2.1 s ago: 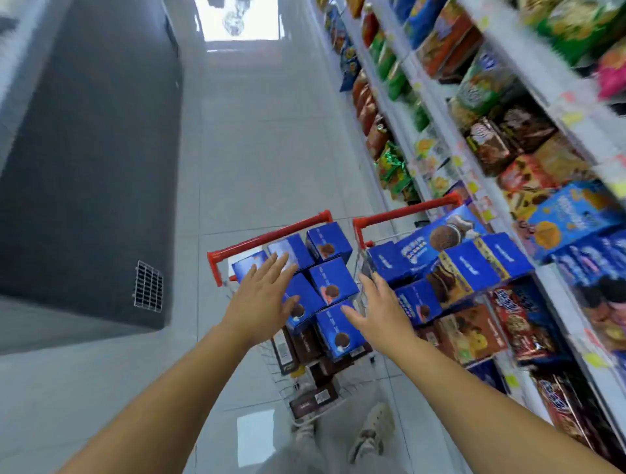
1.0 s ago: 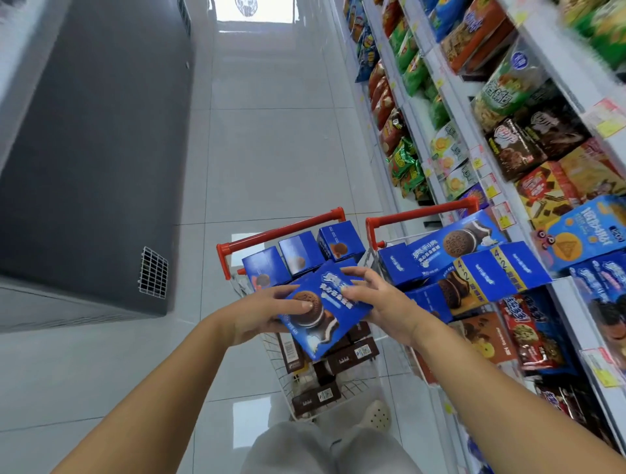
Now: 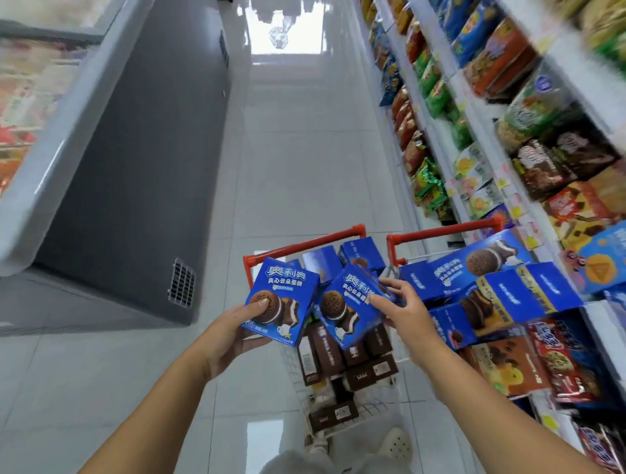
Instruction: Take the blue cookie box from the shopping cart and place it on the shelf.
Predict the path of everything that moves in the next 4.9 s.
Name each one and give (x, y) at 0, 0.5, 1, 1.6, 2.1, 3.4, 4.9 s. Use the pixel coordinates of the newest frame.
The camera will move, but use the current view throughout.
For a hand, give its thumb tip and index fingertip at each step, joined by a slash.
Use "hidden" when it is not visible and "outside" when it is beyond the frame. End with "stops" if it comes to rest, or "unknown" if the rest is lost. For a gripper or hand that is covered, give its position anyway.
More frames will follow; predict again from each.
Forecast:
blue vanilla Oreo box: (281, 302) (610, 266) hidden hidden hidden hidden hidden
blue vanilla Oreo box: (352, 305) outside hidden hidden hidden hidden hidden
left hand: (278, 306)/(282, 304) (578, 256)/(533, 255) unknown
right hand: (375, 295)/(383, 282) outside unknown

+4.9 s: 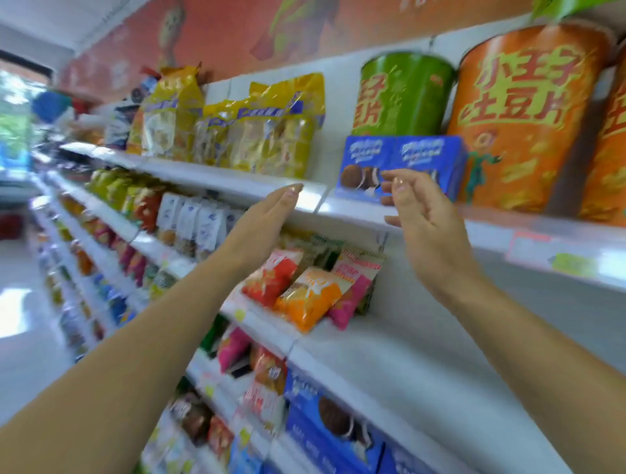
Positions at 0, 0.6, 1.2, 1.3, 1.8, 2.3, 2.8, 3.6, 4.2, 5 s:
blue and pink strawberry Oreo box: hidden outside outside outside outside outside outside outside (400, 367) (551, 145)
blue and brown chocolate Oreo box: hidden outside outside outside outside outside outside outside (502, 380) outside
left hand: (293, 189)/(303, 184) outside outside outside outside outside outside outside (382, 337)/(380, 332) (551, 138)/(544, 97)
right hand: (397, 182)/(380, 177) outside outside outside outside outside outside outside (558, 334)/(526, 327) outside

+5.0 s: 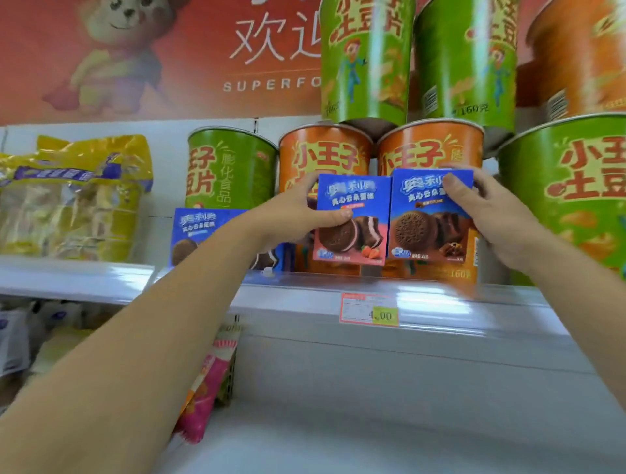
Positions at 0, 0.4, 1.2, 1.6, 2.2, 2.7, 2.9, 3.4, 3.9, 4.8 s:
blue and pink strawberry Oreo box: (351, 220) (351, 236) (331, 249) (312, 251) (321, 255) stops
blue and brown chocolate Oreo box: (430, 215) (423, 238) (398, 249) (379, 249) (371, 251) stops
left hand: (350, 215)/(339, 182) (350, 230)/(340, 196) (345, 203)/(325, 208) (323, 215)/(319, 211) (219, 211)/(225, 213) outside unknown
right hand: (443, 176)/(434, 173) (433, 201)/(426, 193) (401, 213)/(401, 215) (376, 214)/(383, 216) (380, 211)/(364, 210) outside unknown

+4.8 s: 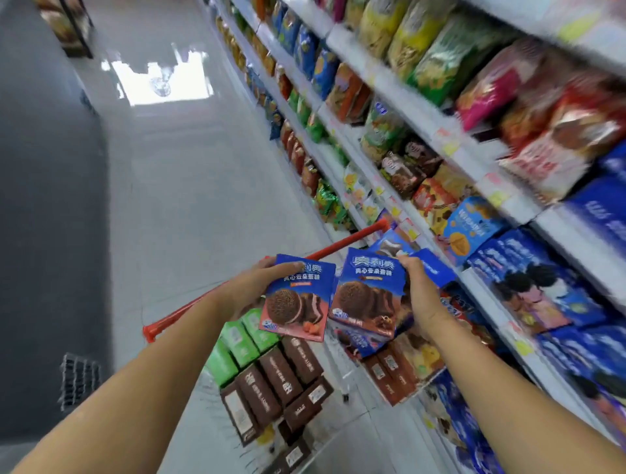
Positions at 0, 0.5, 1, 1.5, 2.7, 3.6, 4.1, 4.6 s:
blue and pink strawberry Oreo box: (297, 298) outside hidden hidden hidden hidden hidden hidden
blue and brown chocolate Oreo box: (369, 291) outside hidden hidden hidden hidden hidden hidden
left hand: (306, 269)/(301, 270) outside unknown
right hand: (400, 257)/(383, 269) outside unknown

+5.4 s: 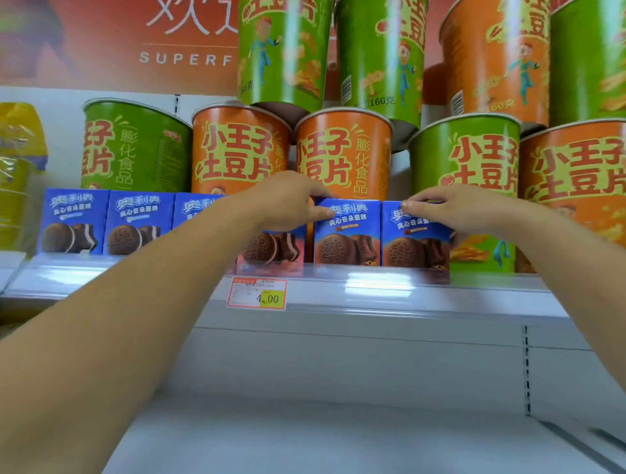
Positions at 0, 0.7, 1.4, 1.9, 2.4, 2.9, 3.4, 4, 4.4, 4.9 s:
blue and brown chocolate Oreo box: (347, 234) (330, 240) stops
left hand: (336, 209)/(338, 191) (204, 265)/(215, 242) unknown
right hand: (401, 203)/(403, 210) (291, 231)/(278, 237) unknown

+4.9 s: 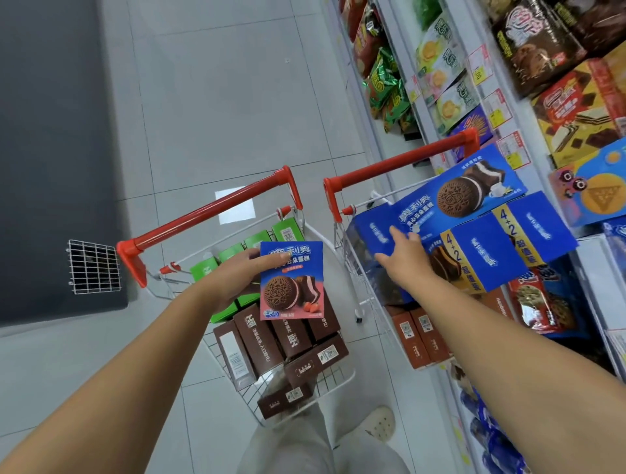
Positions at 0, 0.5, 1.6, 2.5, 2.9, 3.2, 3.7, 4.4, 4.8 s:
blue and pink strawberry Oreo box: (291, 281) (416, 248) hidden hidden hidden hidden hidden hidden hidden
left hand: (294, 259)/(286, 260) (410, 211)/(394, 197) unknown
right hand: (376, 250)/(395, 225) (426, 226)/(440, 178) unknown

